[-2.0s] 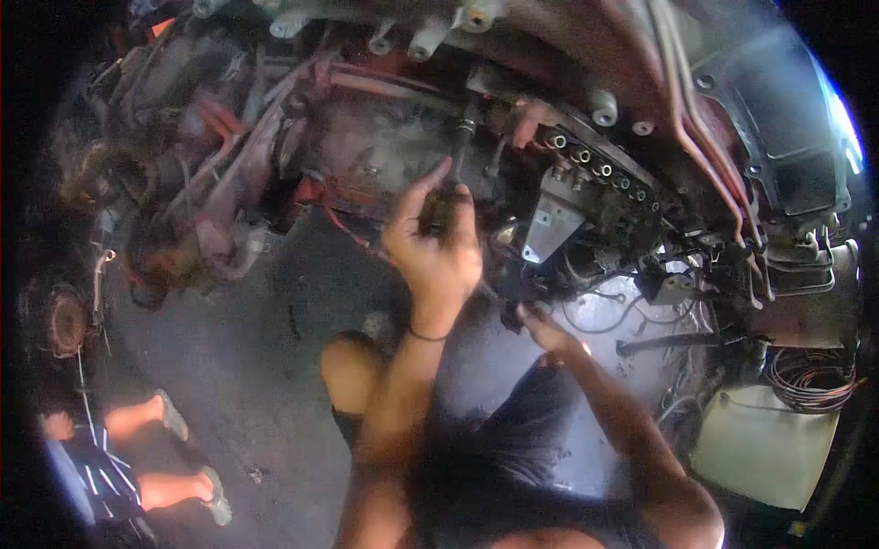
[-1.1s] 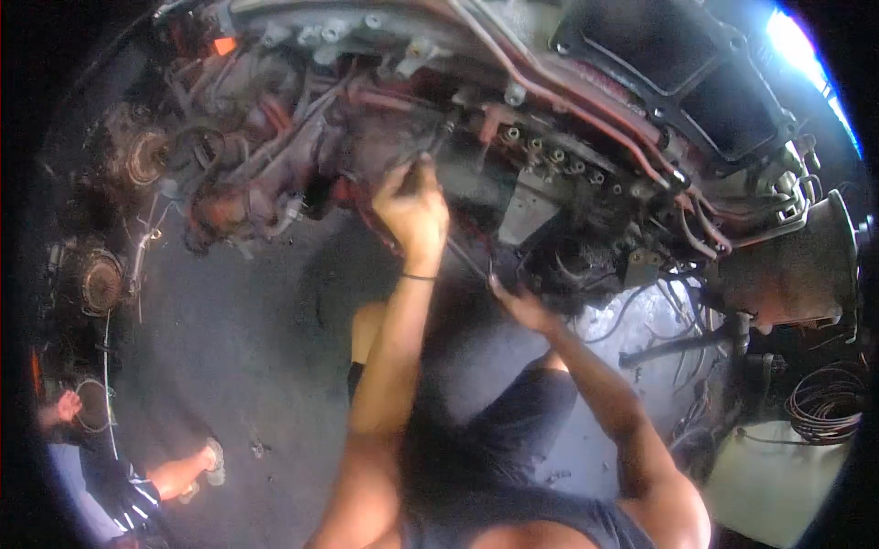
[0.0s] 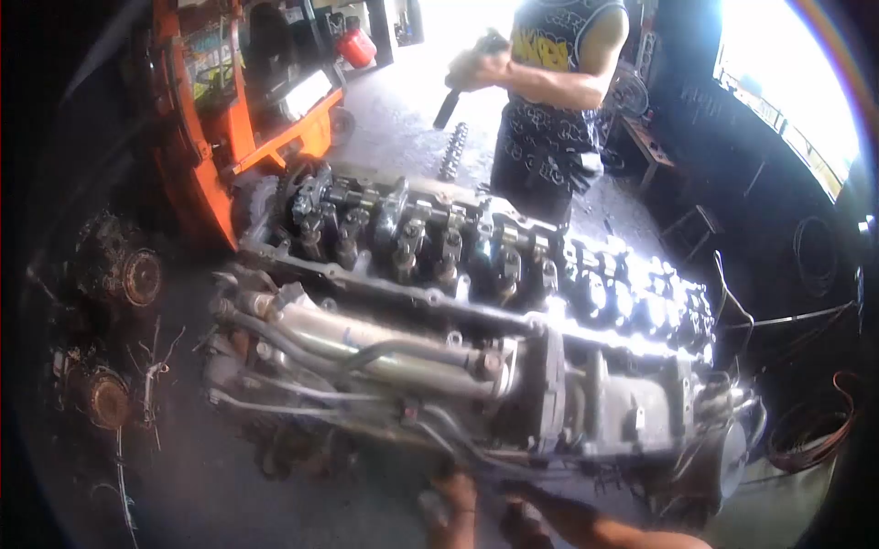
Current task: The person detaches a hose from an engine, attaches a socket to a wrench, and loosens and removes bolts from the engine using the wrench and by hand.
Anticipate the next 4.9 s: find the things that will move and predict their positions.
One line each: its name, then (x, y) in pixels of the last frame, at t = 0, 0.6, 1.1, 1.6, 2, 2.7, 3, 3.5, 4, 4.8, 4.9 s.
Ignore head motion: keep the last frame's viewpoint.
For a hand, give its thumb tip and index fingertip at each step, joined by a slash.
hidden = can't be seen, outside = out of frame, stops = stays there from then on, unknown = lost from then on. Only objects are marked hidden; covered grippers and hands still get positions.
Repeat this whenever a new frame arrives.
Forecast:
long socket wrench with extension: hidden hidden hidden (487, 492) (498, 491) (488, 510) (420, 527) (437, 514) (443, 524) (447, 521) (450, 520)
left hand: (454, 457)/(451, 453) (457, 458)/(456, 457) (455, 456)/(455, 455) (449, 459)/(459, 460) (445, 456)/(456, 463) (449, 453)/(463, 460) (448, 448)/(460, 464) (455, 452)/(457, 472) (466, 456)/(472, 479) (461, 444)/(481, 475) (456, 444)/(473, 470)
right hand: (491, 448)/(497, 449) (483, 345)/(486, 347) (399, 130)/(410, 134) (488, 455)/(496, 455) (520, 504)/(528, 506) outside outside outside outside stops

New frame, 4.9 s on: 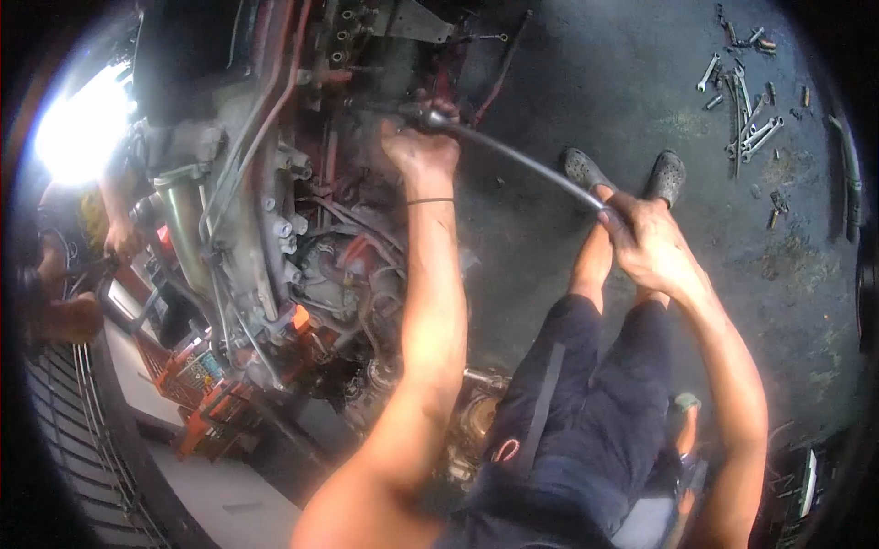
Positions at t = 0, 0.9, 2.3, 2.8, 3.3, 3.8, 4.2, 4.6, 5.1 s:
long socket wrench with extension: (492, 144) (487, 167) (500, 150) (497, 144) (493, 156) (486, 154) (511, 155) (515, 278) (481, 405)
left hand: (378, 118)/(420, 94) (377, 109)/(408, 108) (383, 95)/(409, 87) (403, 94)/(420, 98) (390, 105)/(417, 105) (375, 111)/(405, 109) (416, 104)/(438, 114) (421, 251)/(455, 269) (490, 412)/(500, 427)
right hand: (606, 220)/(609, 213) (608, 234)/(610, 236) (613, 220)/(630, 196) (614, 210)/(627, 203) (609, 209)/(620, 198) (597, 212)/(607, 201) (624, 212)/(641, 198) (511, 165)/(524, 148) (337, 85)/(335, 96)

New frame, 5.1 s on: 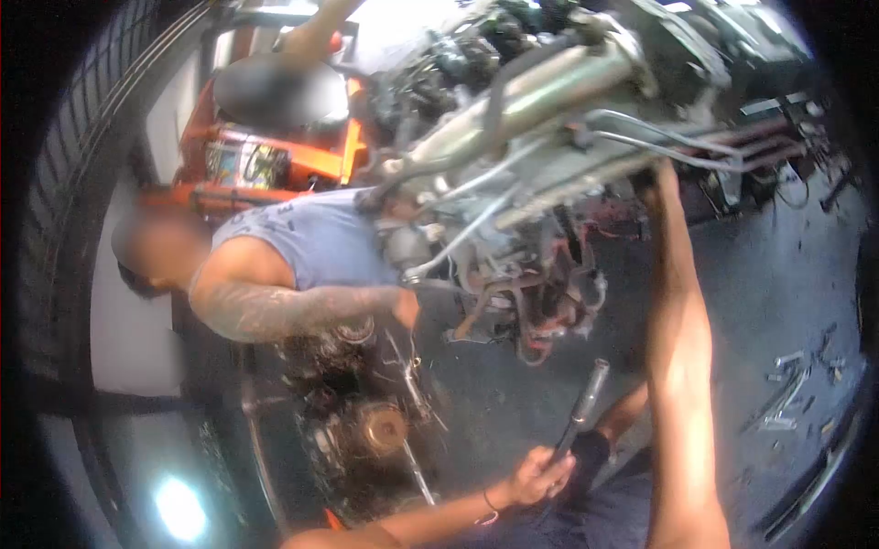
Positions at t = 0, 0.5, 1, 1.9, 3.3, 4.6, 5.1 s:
long socket wrench with extension: (560, 450) (557, 442) (551, 449) (558, 433) (660, 483) (765, 389) (768, 267)
left hand: (568, 460)/(557, 476) (565, 459)/(553, 476) (557, 460)/(546, 477) (564, 452)/(548, 475) (657, 478)/(644, 506) (694, 394)/(703, 400) (719, 261)/(718, 262)
right hand: (657, 143)/(639, 141) (672, 142)/(656, 138) (659, 129)/(643, 127) (675, 133)/(658, 133) (743, 452)/(736, 446) (831, 335)/(829, 313) (806, 265)/(813, 254)

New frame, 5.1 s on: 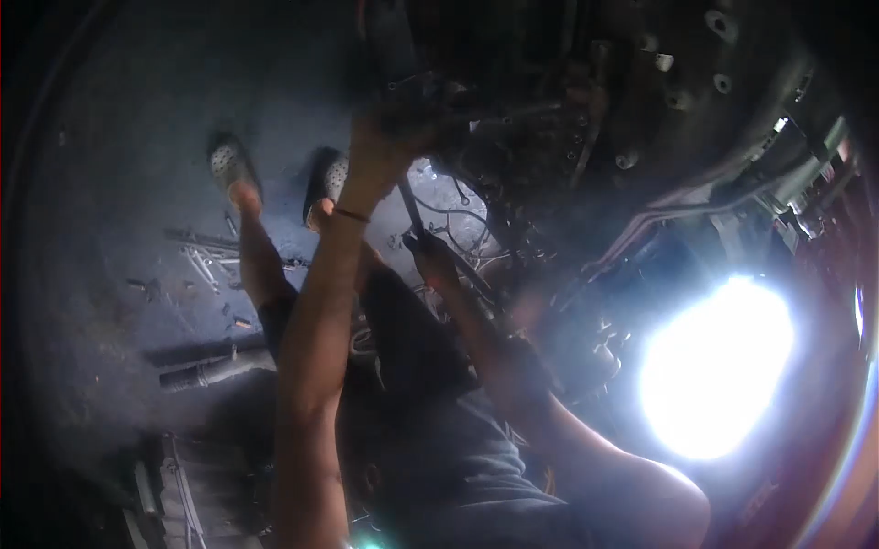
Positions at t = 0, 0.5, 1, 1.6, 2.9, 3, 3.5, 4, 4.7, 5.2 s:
long socket wrench with extension: (407, 192) (410, 160) (419, 159) (423, 151) (423, 153) (424, 152) (421, 163) (334, 105) (348, 124) (357, 101)
left hand: (440, 126)/(431, 121) (455, 99)/(447, 90) (461, 89)/(450, 89) (463, 95)/(450, 92) (432, 86)/(429, 86) (431, 76)/(430, 81) (432, 103)/(425, 95) (452, 73)/(422, 103) (451, 78)/(424, 116) (449, 86)/(423, 102)
right hand: (402, 237)/(411, 241) (397, 198)/(405, 204) (438, 235)/(437, 241) (423, 183)/(427, 198) (440, 240)/(444, 234) (449, 241)/(451, 229) (458, 307)/(460, 280) (182, 156)/(191, 152) (223, 149)/(216, 153) (253, 128)/(248, 127)

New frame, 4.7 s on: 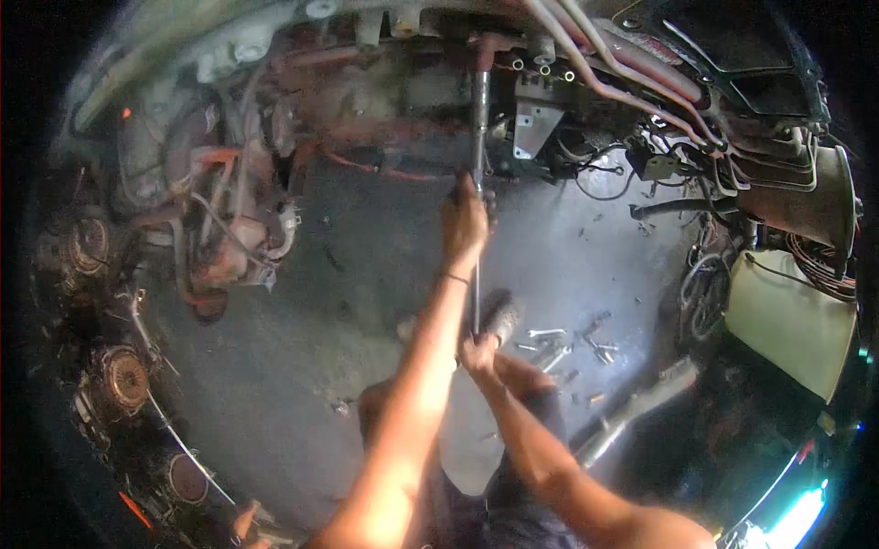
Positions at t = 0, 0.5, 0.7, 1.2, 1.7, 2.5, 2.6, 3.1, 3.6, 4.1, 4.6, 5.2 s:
long socket wrench with extension: (478, 254) (461, 240) (478, 244) (471, 237) (467, 228) (460, 238) (466, 229) (460, 223) (465, 230) (462, 222) (470, 231) (470, 238)
left hand: (456, 172)/(489, 202) (465, 175)/(469, 208) (458, 179)/(486, 199) (458, 168)/(484, 200) (455, 161)/(481, 193) (454, 170)/(471, 209) (458, 168)/(488, 196) (455, 176)/(462, 210) (454, 172)/(482, 213) (460, 164)/(479, 202) (474, 184)/(504, 212) (485, 188)/(499, 212)
right hand: (443, 339)/(443, 342) (444, 314)/(444, 311) (453, 328)/(451, 321) (449, 318)/(445, 311) (451, 302)/(449, 305) (450, 315)/(453, 321) (454, 310)/(453, 311) (473, 278)/(471, 282) (470, 304)/(465, 311) (469, 292)/(465, 304) (461, 298)/(463, 312) (472, 296)/(474, 298)

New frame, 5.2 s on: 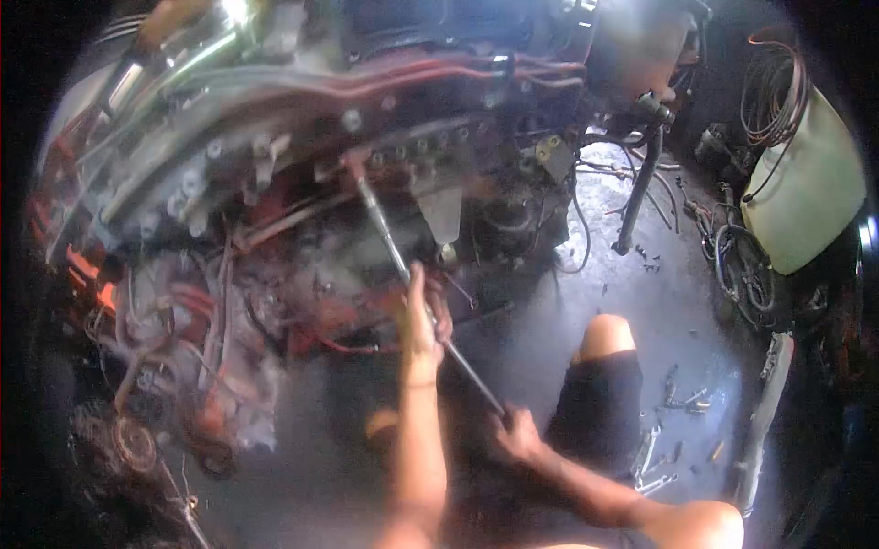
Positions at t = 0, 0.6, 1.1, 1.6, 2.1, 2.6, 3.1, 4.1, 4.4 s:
long socket wrench with extension: (442, 340) (426, 342) (439, 334) (448, 328) (446, 328) (457, 329) (434, 379) (425, 420) (425, 438)
left hand: (407, 269)/(441, 291) (386, 286)/(408, 297) (398, 285)/(424, 299) (432, 275)/(453, 291) (419, 268)/(443, 294) (448, 272)/(451, 287) (386, 335)/(420, 345) (435, 432)/(450, 435) (424, 438)/(446, 447)
right hand: (489, 411)/(497, 416) (475, 430)/(481, 434) (477, 433)/(486, 445) (481, 419)/(488, 434) (490, 423)/(500, 441) (495, 415)/(495, 414) (482, 385)/(483, 386) (378, 183)/(361, 188) (372, 185)/(361, 186)

